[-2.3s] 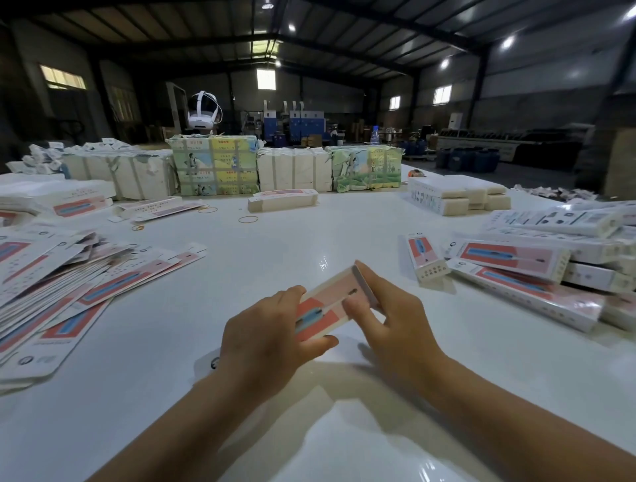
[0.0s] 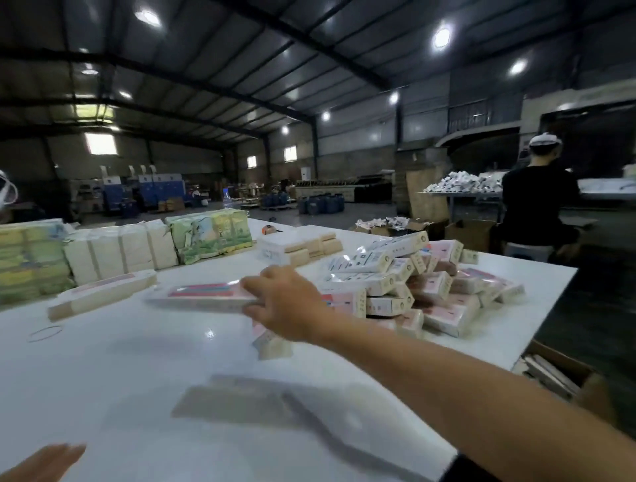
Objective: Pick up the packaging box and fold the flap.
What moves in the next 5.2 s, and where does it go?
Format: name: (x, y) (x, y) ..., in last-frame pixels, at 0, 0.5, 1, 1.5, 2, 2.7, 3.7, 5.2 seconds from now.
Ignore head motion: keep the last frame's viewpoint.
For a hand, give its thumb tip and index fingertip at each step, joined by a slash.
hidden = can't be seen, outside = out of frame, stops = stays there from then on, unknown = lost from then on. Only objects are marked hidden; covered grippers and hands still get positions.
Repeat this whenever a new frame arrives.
pink and white toothbrush box: outside outside outside outside outside (142, 430) (70, 473) outside

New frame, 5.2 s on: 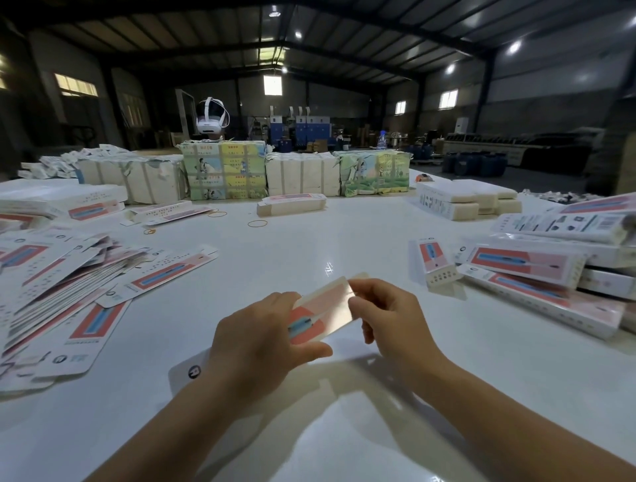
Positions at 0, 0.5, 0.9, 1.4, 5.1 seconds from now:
left hand: (333, 344)/(304, 296) (338, 338)/(309, 298) (341, 333)/(307, 279) (326, 337)/(301, 283) (299, 327)/(300, 317)
right hand: (351, 296)/(337, 289) (339, 299)/(353, 272) (342, 293)/(341, 265) (347, 295)/(348, 262) (364, 315)/(356, 315)

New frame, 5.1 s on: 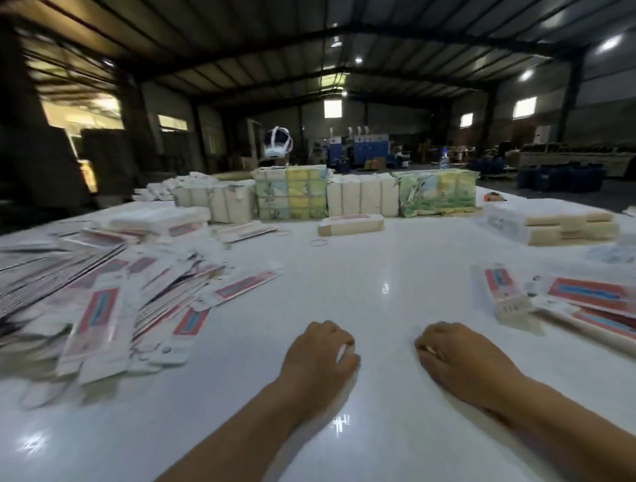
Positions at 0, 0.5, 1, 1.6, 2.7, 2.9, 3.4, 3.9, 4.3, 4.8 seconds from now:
pink and white toothbrush box: (237, 288) hidden hidden (374, 333) (366, 346) (361, 348) (353, 331) (356, 349) (359, 356) (367, 355)

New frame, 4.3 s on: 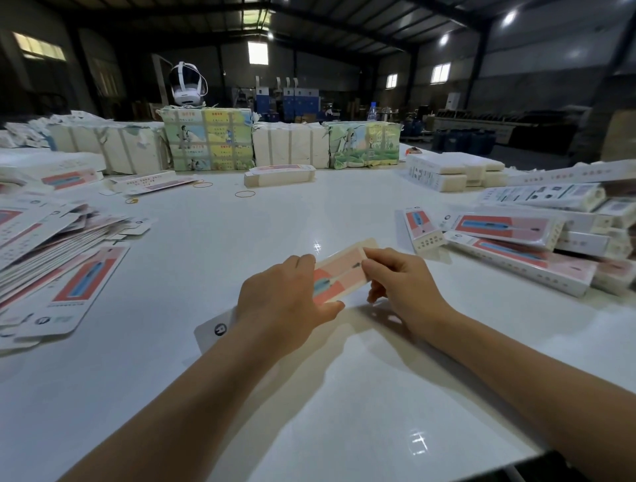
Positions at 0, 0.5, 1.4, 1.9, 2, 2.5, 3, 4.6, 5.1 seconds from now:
pink and white toothbrush box: (295, 293) (301, 291) (291, 291) (284, 292) (282, 290) (288, 284) (268, 290) hidden hidden
pink and white toothbrush box: outside outside outside outside outside outside outside outside (119, 281)
left hand: (344, 292)/(315, 261) (350, 295)/(322, 267) (342, 289)/(315, 244) (343, 290)/(316, 244) (339, 288)/(311, 243) (339, 280)/(309, 247) (329, 306)/(308, 262) (309, 286)/(311, 287) unknown
right hand: (361, 260)/(349, 252) (360, 262)/(357, 249) (366, 253)/(353, 245) (369, 260)/(347, 257) (363, 259)/(340, 252) (364, 250)/(346, 239) (335, 297)/(332, 223) (374, 284)/(365, 281) unknown

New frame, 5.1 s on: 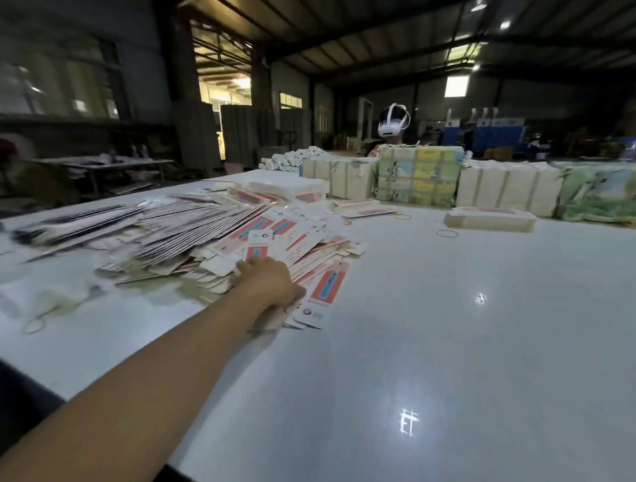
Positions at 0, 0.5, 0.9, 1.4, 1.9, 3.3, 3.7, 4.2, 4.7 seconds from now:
pink and white toothbrush box: (371, 300) (502, 341) (634, 382) (578, 356) (553, 380) (517, 372) (505, 372) (485, 347) (502, 361)

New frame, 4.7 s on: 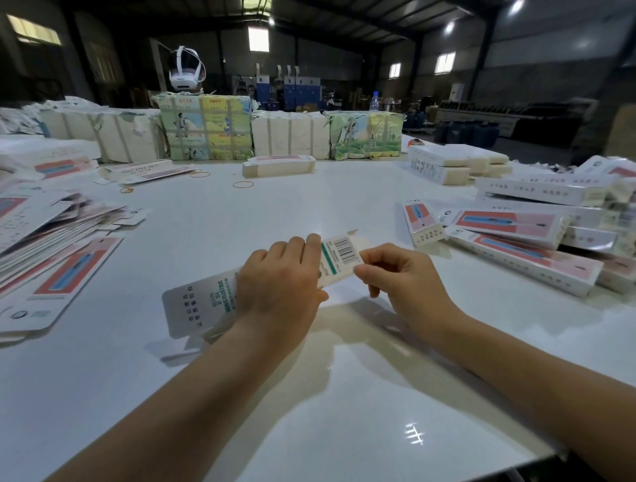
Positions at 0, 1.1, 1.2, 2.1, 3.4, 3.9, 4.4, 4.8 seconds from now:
pink and white toothbrush box: (268, 285) (280, 291) (274, 295) (275, 279) (250, 288) (432, 141) outside outside
left hand: (312, 309)/(298, 251) (328, 310)/(311, 253) (327, 310)/(314, 256) (324, 290)/(314, 240) (296, 302)/(295, 243) (301, 288)/(299, 256) (303, 304)/(301, 297) (309, 291)/(312, 299)
right hand: (355, 266)/(350, 263) (362, 276)/(350, 260) (365, 273)/(353, 274) (366, 250)/(349, 241) (336, 287)/(343, 218) (442, 182)/(461, 144) outside (378, 211)/(368, 205)

